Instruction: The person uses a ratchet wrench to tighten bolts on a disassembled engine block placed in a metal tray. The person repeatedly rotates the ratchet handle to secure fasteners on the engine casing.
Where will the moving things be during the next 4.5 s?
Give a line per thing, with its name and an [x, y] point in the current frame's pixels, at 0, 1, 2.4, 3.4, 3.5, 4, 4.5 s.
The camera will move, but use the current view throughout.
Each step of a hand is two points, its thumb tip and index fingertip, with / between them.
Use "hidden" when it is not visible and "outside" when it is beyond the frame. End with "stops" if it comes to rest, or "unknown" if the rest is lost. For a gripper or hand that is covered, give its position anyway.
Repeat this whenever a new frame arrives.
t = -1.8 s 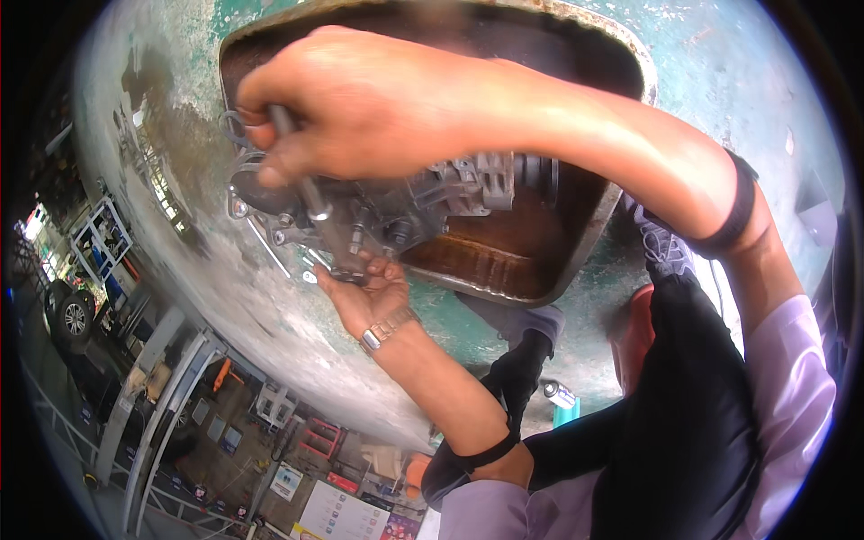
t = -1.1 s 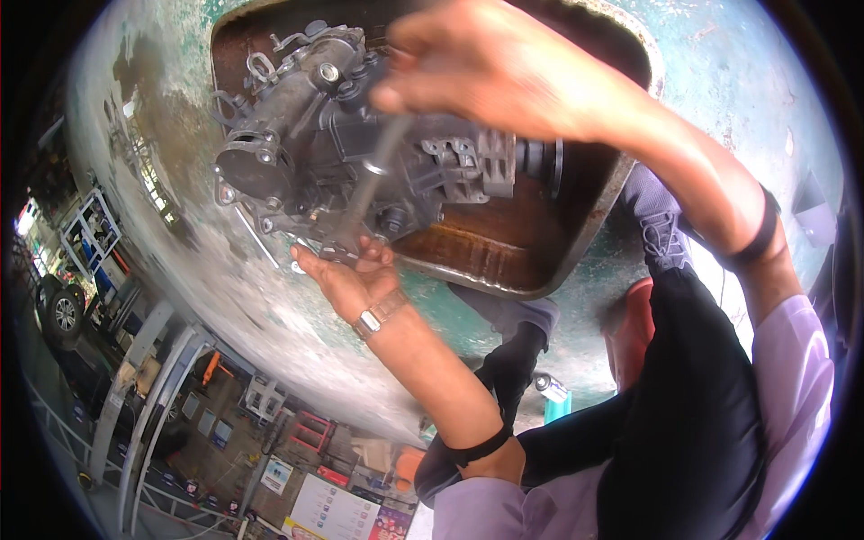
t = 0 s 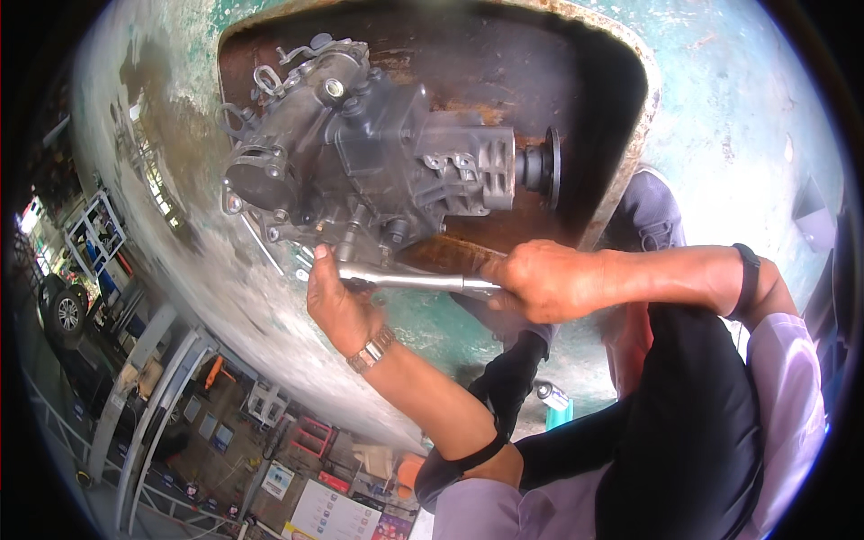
chrome ratchet wrench: [452, 283] [331, 190] [447, 266] [445, 241] [452, 266] [442, 280] [435, 262]
left hand: [317, 245]/[333, 240] [300, 257]/[336, 241] [304, 257]/[341, 242] [293, 249]/[339, 231] [297, 244]/[339, 228] [305, 245]/[334, 237] [303, 264]/[332, 251]
right hand: [499, 305]/[500, 288] [297, 119]/[328, 102] [514, 278]/[504, 255] [515, 238]/[520, 231] [515, 274]/[519, 268] [488, 302]/[494, 290] [497, 274]/[487, 249]

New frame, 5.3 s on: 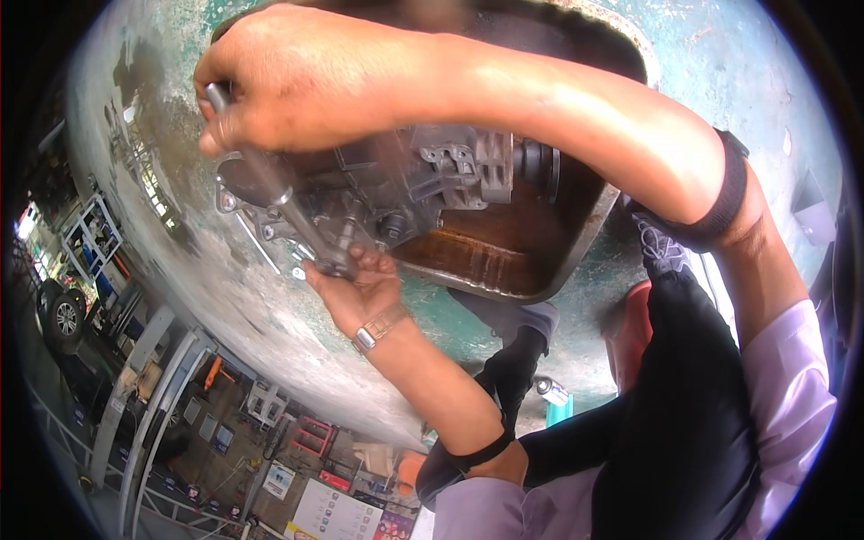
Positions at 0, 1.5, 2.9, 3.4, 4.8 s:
chrome ratchet wrench: [281, 197] [450, 263] [436, 226] [437, 279] [300, 183]
left hand: [297, 261]/[334, 239] [296, 237]/[334, 230] [280, 255]/[330, 231] [287, 248]/[332, 232] [293, 264]/[335, 236]
right hand: [218, 143]/[230, 114] [504, 281]/[518, 270] [495, 223]/[517, 210] [480, 305]/[485, 289] [268, 116]/[279, 102]

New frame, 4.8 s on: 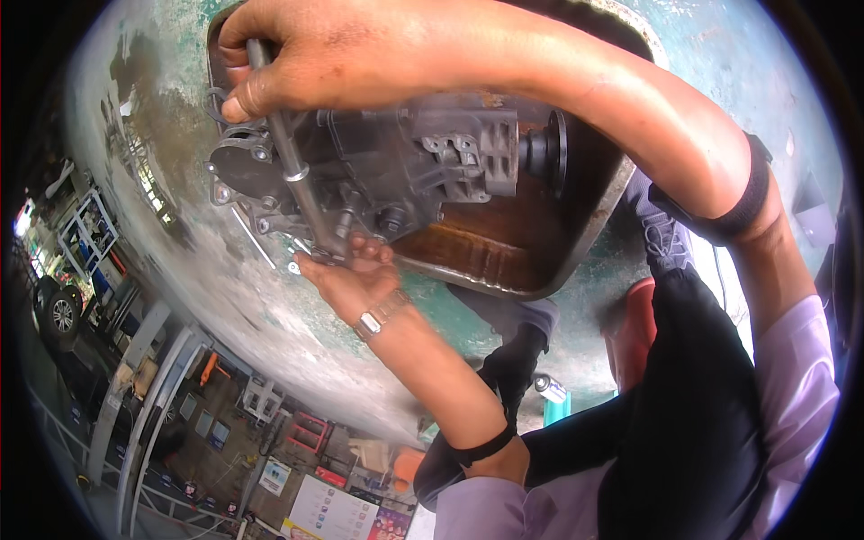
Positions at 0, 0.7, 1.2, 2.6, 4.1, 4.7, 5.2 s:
chrome ratchet wrench: [296, 173] [431, 275] [445, 279] [394, 213] [384, 225] [417, 210] [426, 277]
left hand: [288, 258]/[332, 229] [297, 231]/[337, 222] [284, 255]/[329, 236] [284, 247]/[337, 219] [293, 252]/[325, 236] [283, 245]/[322, 223] [304, 233]/[336, 222]
right hand: [262, 94]/[275, 83] [471, 302]/[474, 286] [505, 295]/[517, 282] [452, 187]/[461, 166] [435, 203]/[430, 178] [479, 182]/[481, 170] [457, 304]/[457, 286]

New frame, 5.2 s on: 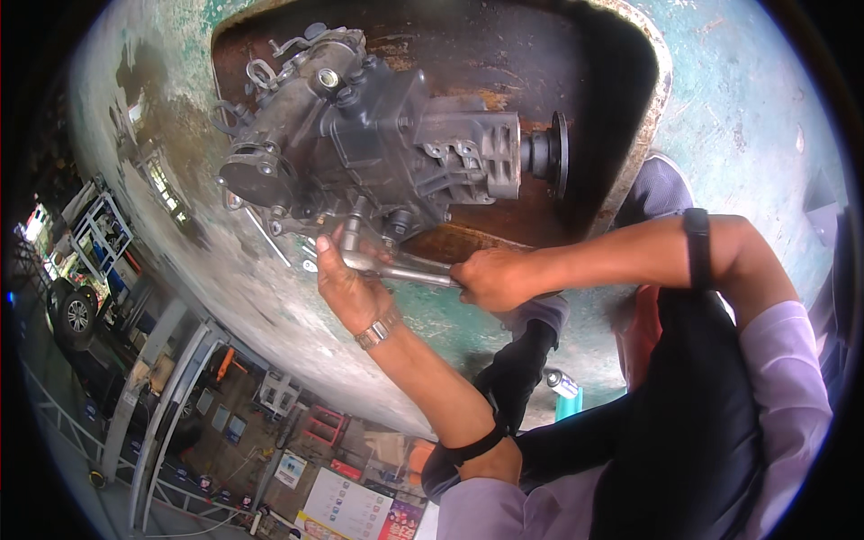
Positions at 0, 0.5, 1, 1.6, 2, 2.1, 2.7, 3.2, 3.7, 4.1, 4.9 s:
chrome ratchet wrench: [435, 277] [438, 276] [457, 279] [354, 232] [343, 205] [392, 211] [432, 278] [441, 292] [427, 250] [325, 222] [313, 195]
left hand: [314, 237]/[346, 225] [315, 238]/[341, 226] [304, 246]/[337, 234] [301, 256]/[333, 238] [301, 255]/[337, 228] [300, 256]/[336, 228] [325, 239]/[343, 227] [304, 253]/[336, 242] [305, 254]/[330, 233] [307, 254]/[334, 231] [306, 255]/[337, 223]
right hand: [466, 303]/[467, 284] [476, 312]/[477, 285] [508, 299]/[510, 281] [405, 214]/[394, 193] [336, 155]/[350, 135] [434, 183]/[433, 164] [453, 298]/[456, 283] [472, 311]/[475, 293] [481, 261]/[474, 234] [308, 175]/[314, 160] [280, 126]/[288, 108]

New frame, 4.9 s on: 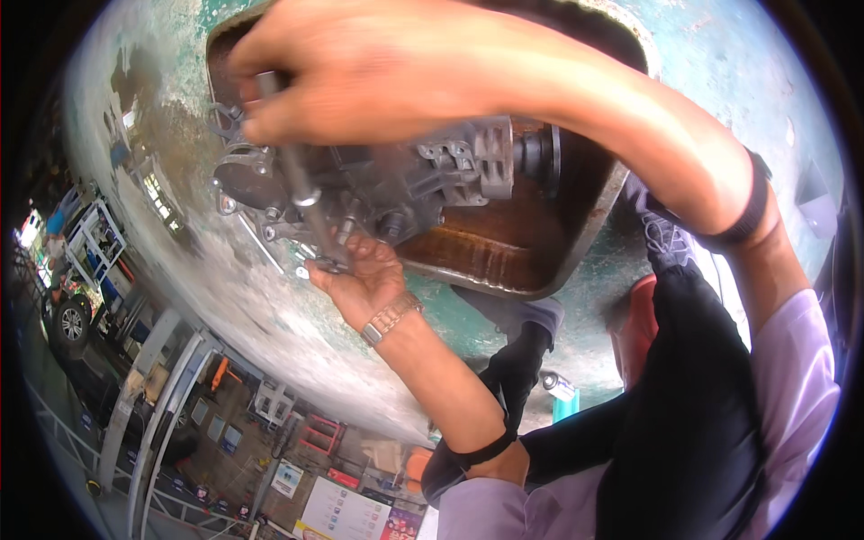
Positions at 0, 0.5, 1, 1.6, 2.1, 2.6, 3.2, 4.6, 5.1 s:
chrome ratchet wrench: [306, 197] [451, 266] [434, 279] [434, 279] [434, 243] [289, 210] [437, 230] [378, 223] [300, 195]
left hand: [299, 259]/[331, 227] [310, 255]/[345, 238] [384, 243]/[353, 244] [342, 246]/[330, 240] [320, 258]/[332, 247] [300, 256]/[323, 236] [305, 243]/[331, 229] [317, 250]/[333, 235] [300, 250]/[332, 228]
right hand: [276, 125]/[284, 108] [497, 278]/[501, 265] [468, 311]/[469, 296] [465, 308]/[467, 293] [500, 238]/[480, 216] [229, 163]/[227, 138] [502, 226]/[508, 211] [406, 191]/[403, 166] [245, 151]/[258, 117]

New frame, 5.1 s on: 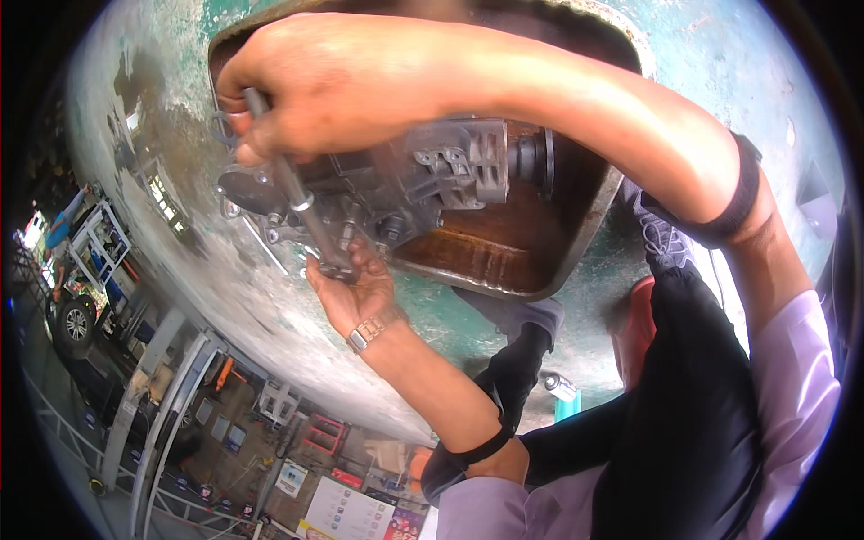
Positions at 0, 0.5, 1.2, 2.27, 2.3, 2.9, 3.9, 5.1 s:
chrome ratchet wrench: [301, 201] [367, 200] [443, 281] [369, 201] [387, 202] [431, 281] [310, 223] [435, 283]
left hand: [303, 253]/[333, 231] [291, 250]/[332, 231] [310, 251]/[334, 242] [295, 255]/[334, 233] [296, 255]/[333, 234] [321, 237]/[342, 231] [308, 257]/[336, 242] [316, 242]/[339, 233]
right hand: [246, 162]/[259, 128] [375, 146]/[388, 128] [490, 297]/[502, 289] [400, 153]/[414, 138] [427, 166]/[443, 153] [471, 305]/[472, 290] [267, 179]/[272, 145] [477, 303]/[489, 296]

